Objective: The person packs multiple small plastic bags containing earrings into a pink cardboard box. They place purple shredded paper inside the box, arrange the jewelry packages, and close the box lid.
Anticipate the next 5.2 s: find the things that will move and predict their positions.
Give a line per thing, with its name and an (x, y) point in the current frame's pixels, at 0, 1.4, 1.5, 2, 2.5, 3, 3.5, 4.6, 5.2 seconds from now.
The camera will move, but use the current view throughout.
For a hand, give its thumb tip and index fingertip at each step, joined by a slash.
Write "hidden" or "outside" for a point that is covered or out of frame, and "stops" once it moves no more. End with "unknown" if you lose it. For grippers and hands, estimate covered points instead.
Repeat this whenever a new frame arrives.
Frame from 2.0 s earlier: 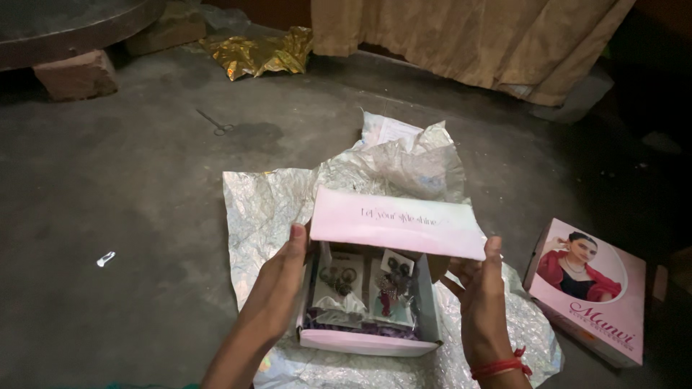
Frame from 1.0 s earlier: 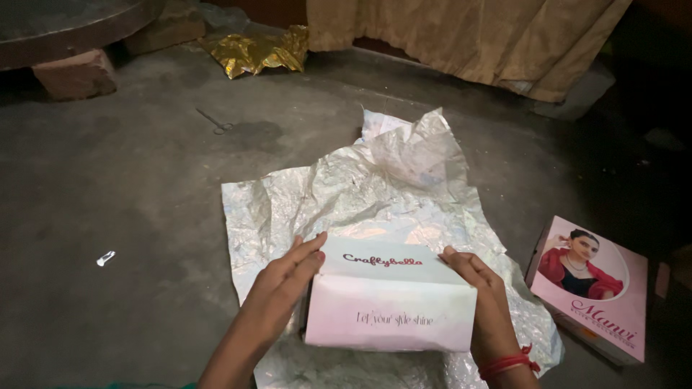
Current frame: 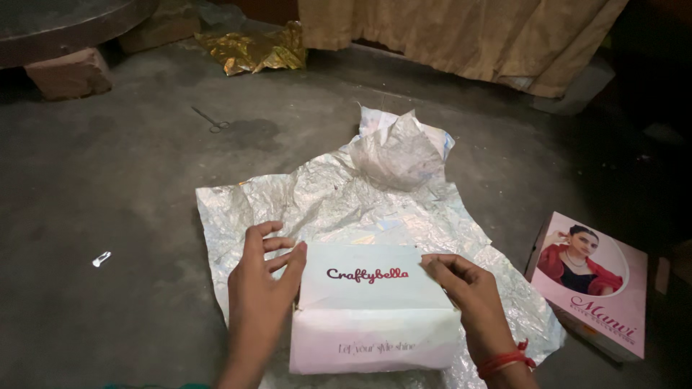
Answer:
pink and pale blue Craftybella cardboard box: (371, 303) (368, 286) (367, 289) (366, 293) (376, 298) (379, 305) (382, 311) (389, 282) (390, 274)
left hand: (304, 246)/(281, 226) (320, 315)/(302, 269) (319, 322)/(302, 276) (320, 329)/(268, 287) (331, 337)/(310, 337) (343, 352)/(319, 349) (374, 376)/(371, 381) (364, 350)/(350, 327) (345, 331)/(332, 312)
right hand: (433, 264)/(421, 265) (422, 298)/(433, 271) (420, 309)/(431, 278) (412, 326)/(450, 295) (435, 316)/(439, 331) (447, 317)/(447, 314) (456, 309)/(453, 302) (463, 299)/(447, 294) (459, 298)/(456, 297)

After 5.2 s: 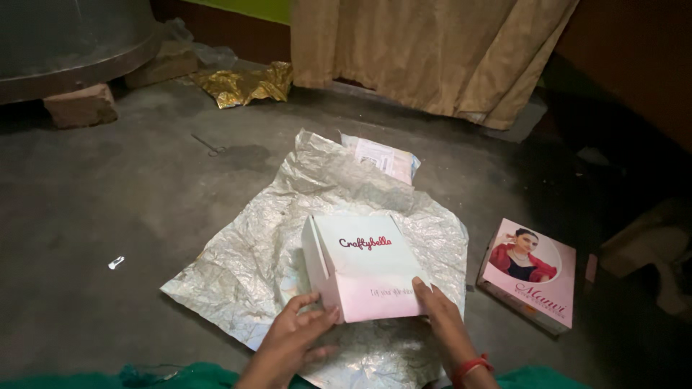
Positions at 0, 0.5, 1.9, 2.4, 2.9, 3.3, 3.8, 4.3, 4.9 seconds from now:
pink and pale blue Craftybella cardboard box: (365, 267) (359, 272) (348, 273) (343, 272) (348, 266) (347, 265) (346, 257) (353, 259) (267, 219)
left hand: (330, 309)/(319, 300) (344, 320)/(320, 317) (313, 297)/(300, 304) (303, 309)/(294, 293) (313, 319)/(309, 250) (308, 295)/(341, 247) (326, 303)/(336, 251) (323, 264)/(301, 248) (222, 232)/(204, 220)
right hand: (421, 282)/(420, 287) (410, 286)/(409, 290) (394, 291)/(390, 306) (384, 312)/(391, 299) (385, 323)/(407, 269) (389, 305)/(363, 259) (389, 302)/(371, 263) (395, 255)/(406, 261) (365, 261)/(377, 241)

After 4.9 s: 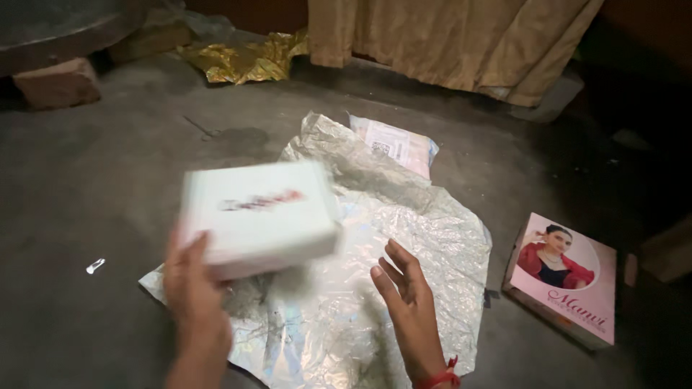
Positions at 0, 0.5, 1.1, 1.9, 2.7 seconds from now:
pink and pale blue Craftybella cardboard box: (259, 217) (58, 248) (61, 208) (95, 226) (95, 226)
large silver foil wrapping sheet with gold reverse: (346, 263) (346, 263) (325, 248) (320, 246) (290, 279)
left hand: (204, 235)/(184, 217) (42, 286)/outside (0, 233)/outside (337, 292)/(275, 230) (288, 283)/(288, 267)
right hand: (376, 271)/(389, 244) (364, 277)/(385, 250) (343, 319)/(358, 282) (365, 290)/(367, 258) (307, 302)/(308, 278)

